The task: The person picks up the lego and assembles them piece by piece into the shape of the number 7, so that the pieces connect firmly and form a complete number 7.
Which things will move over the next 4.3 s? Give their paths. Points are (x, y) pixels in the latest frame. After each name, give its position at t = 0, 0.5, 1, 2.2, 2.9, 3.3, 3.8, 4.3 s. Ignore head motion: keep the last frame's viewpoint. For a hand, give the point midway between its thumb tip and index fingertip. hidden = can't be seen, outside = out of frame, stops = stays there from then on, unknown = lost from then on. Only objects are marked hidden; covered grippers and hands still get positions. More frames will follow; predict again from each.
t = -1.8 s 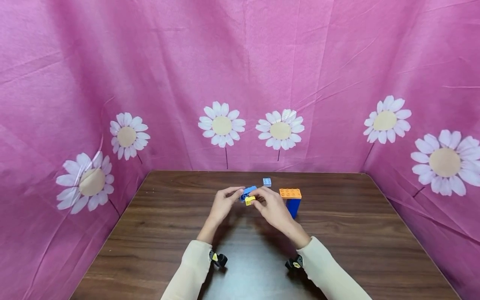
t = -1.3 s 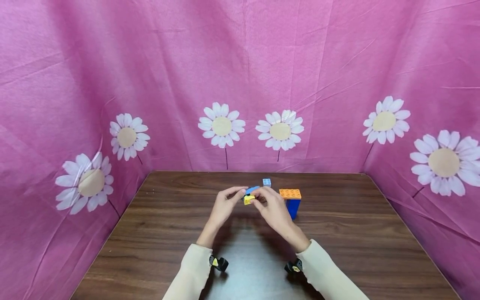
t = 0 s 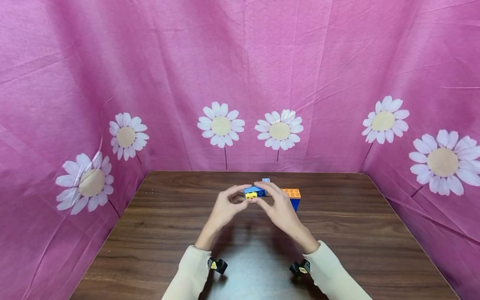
small yellow lego piece: (251, 196) (252, 196) (253, 198) (255, 199) (255, 206) (255, 202) (252, 201) hidden
right hand: (259, 193) (260, 195) (259, 197) (262, 199) (260, 201) (268, 196) (294, 189) (296, 198)

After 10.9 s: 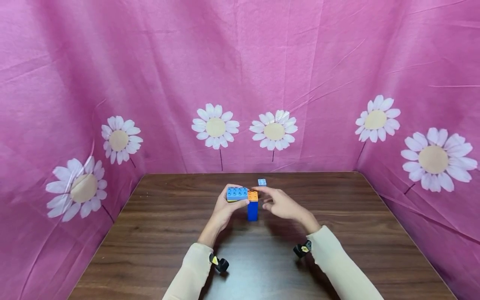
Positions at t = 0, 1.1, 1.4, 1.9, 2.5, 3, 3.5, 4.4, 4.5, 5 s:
small pale blue square lego brick: (262, 182) (263, 188) (263, 190) (263, 191) (264, 187) (264, 184) (262, 183) (252, 190) stops
right hand: (262, 196) (269, 190) (269, 192) (269, 193) (269, 189) (268, 186) (266, 185) (257, 194) stops

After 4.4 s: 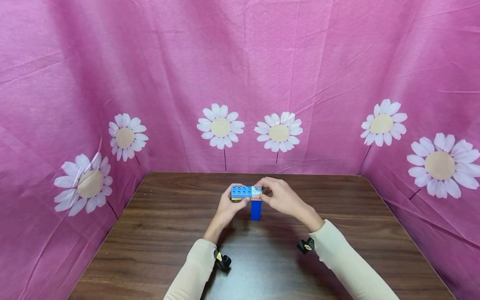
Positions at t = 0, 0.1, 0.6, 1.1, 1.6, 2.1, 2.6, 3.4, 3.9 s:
left hand: (252, 195) (252, 195) (252, 195) (252, 195) (252, 195) (251, 195) (248, 193) (244, 191) (243, 189)
right hand: (261, 194) (261, 195) (261, 196) (261, 196) (260, 197) (261, 197) (261, 197) (261, 204) (267, 203)

